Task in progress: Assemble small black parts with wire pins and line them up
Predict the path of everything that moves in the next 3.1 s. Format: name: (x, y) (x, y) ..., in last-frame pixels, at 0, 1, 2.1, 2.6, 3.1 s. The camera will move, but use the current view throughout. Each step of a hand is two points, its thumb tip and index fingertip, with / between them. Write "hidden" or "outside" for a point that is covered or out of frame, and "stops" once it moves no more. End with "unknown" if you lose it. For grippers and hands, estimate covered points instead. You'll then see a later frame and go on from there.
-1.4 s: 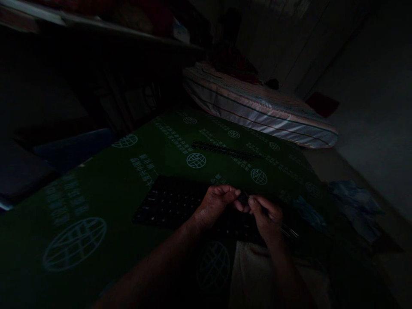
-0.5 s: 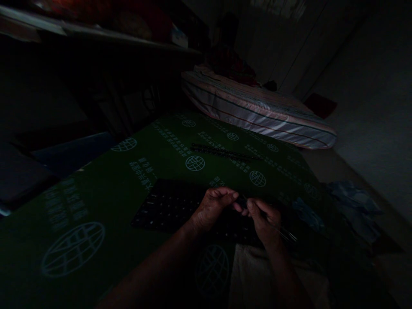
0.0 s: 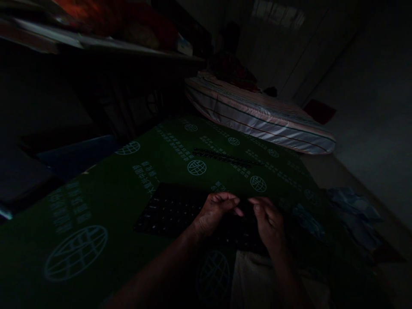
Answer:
black keycap puller with wire ends: (265, 215) (255, 206) (263, 170) (260, 167) (259, 166)
small black keycap: (241, 203) (240, 203) (255, 169) (253, 166) (252, 165)
left hand: (239, 200)/(240, 206) (243, 210)/(240, 201) (241, 203)/(237, 198) (239, 205)/(237, 202) (241, 205)/(238, 203)
right hand: (257, 206)/(249, 202) (247, 208)/(240, 205) (257, 173)/(256, 170) (254, 170)/(253, 167) (253, 169)/(252, 166)

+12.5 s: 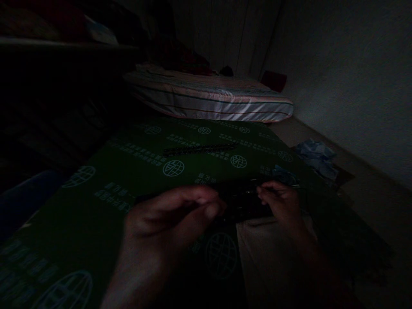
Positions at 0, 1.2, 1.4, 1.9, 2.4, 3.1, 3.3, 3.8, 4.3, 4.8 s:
black keycap puller with wire ends: (273, 191) (251, 179) (251, 180) (249, 180) (246, 181) (249, 182) (249, 182) (251, 182) (253, 181) (260, 177)
left hand: (202, 209)/(203, 202) (242, 220)/(245, 215) (242, 220)/(246, 215) (243, 221)/(244, 219) (236, 209)/(238, 207) (235, 191)/(239, 190) stops
right hand: (258, 188)/(260, 191) (242, 182)/(242, 183) (243, 181)/(244, 183) (240, 183)/(242, 183) (241, 186)/(241, 184) (242, 186)/(242, 185) (242, 187)/(243, 186) (244, 186)/(246, 185) (244, 183)/(247, 184) (248, 174)/(253, 178)

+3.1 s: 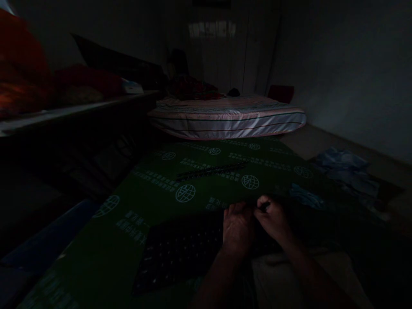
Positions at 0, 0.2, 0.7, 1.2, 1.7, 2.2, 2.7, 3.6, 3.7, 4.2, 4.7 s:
black keycap puller with wire ends: (265, 206) (265, 206) (267, 206) (268, 205) (276, 201) (269, 203) (262, 217) (259, 221) (260, 219) (261, 174) (253, 168)
small black keycap: hidden hidden hidden hidden (254, 206) (250, 208) (248, 209) (248, 211) (247, 209) (254, 174) (246, 167)
left hand: (250, 216)/(254, 215) (249, 218)/(254, 214) (249, 216)/(254, 214) (252, 216)/(255, 215) (250, 216)/(252, 216) (249, 209)/(246, 208) (250, 213)/(250, 213) (248, 209)/(248, 212) (247, 208)/(247, 209) (247, 212)/(249, 210) (247, 217)/(253, 214)
right hand: (257, 211)/(257, 210) (257, 211)/(258, 210) (259, 210)/(261, 210) (258, 207)/(262, 209) (262, 198)/(268, 202) (270, 196)/(262, 192) (260, 214)/(246, 206) (253, 215)/(246, 209) (252, 213)/(247, 208) (254, 176)/(253, 173) (248, 171)/(248, 168)

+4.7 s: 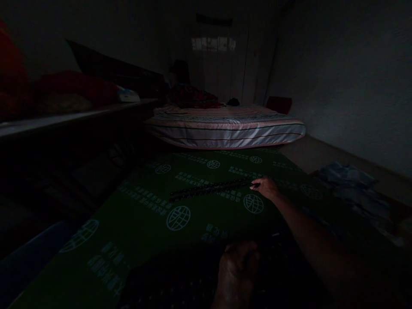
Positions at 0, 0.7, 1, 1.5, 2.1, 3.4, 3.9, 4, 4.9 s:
black keycap puller with wire ends: (257, 185) (258, 185) (258, 185) (255, 184) (255, 184) (257, 182) (285, 189) (292, 201) (280, 235)
left hand: (255, 256)/(262, 252) (254, 256)/(261, 254) (255, 257)/(262, 254) (254, 258)/(262, 254) (254, 257)/(261, 254) (253, 257)/(262, 256) (257, 253)/(261, 250) (256, 251)/(260, 248) (257, 248)/(259, 242)
right hand: (251, 188)/(251, 184) (251, 188)/(251, 184) (251, 187)/(250, 184) (249, 185)/(248, 183) (250, 186)/(248, 182) (250, 184)/(250, 181) (273, 187)/(274, 193) (276, 198)/(279, 202) (267, 234)/(273, 244)

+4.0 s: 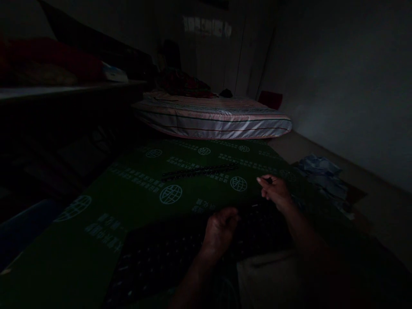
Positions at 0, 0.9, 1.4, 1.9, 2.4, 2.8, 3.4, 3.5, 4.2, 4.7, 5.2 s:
black keycap puller with wire ends: (268, 180) (256, 204) (251, 209) (250, 207) (249, 203) (251, 203) (259, 201) (260, 204) (266, 199) (259, 209) (253, 213)
left hand: (236, 217)/(240, 215) (236, 215)/(239, 211) (235, 219)/(243, 218) (236, 222)/(243, 221) (240, 216)/(245, 211) (241, 216)/(247, 216) (243, 212)/(249, 215) (243, 211)/(249, 213) (244, 211)/(245, 206) (244, 208)/(240, 205) (243, 208)/(241, 205)
right hand: (256, 177)/(258, 182) (245, 204)/(250, 212) (241, 209)/(244, 216) (244, 210)/(244, 212) (245, 208)/(243, 206) (248, 207)/(246, 205) (245, 205)/(246, 207) (247, 205)/(245, 209) (253, 196)/(246, 198) (247, 208)/(242, 203) (245, 212)/(236, 207)

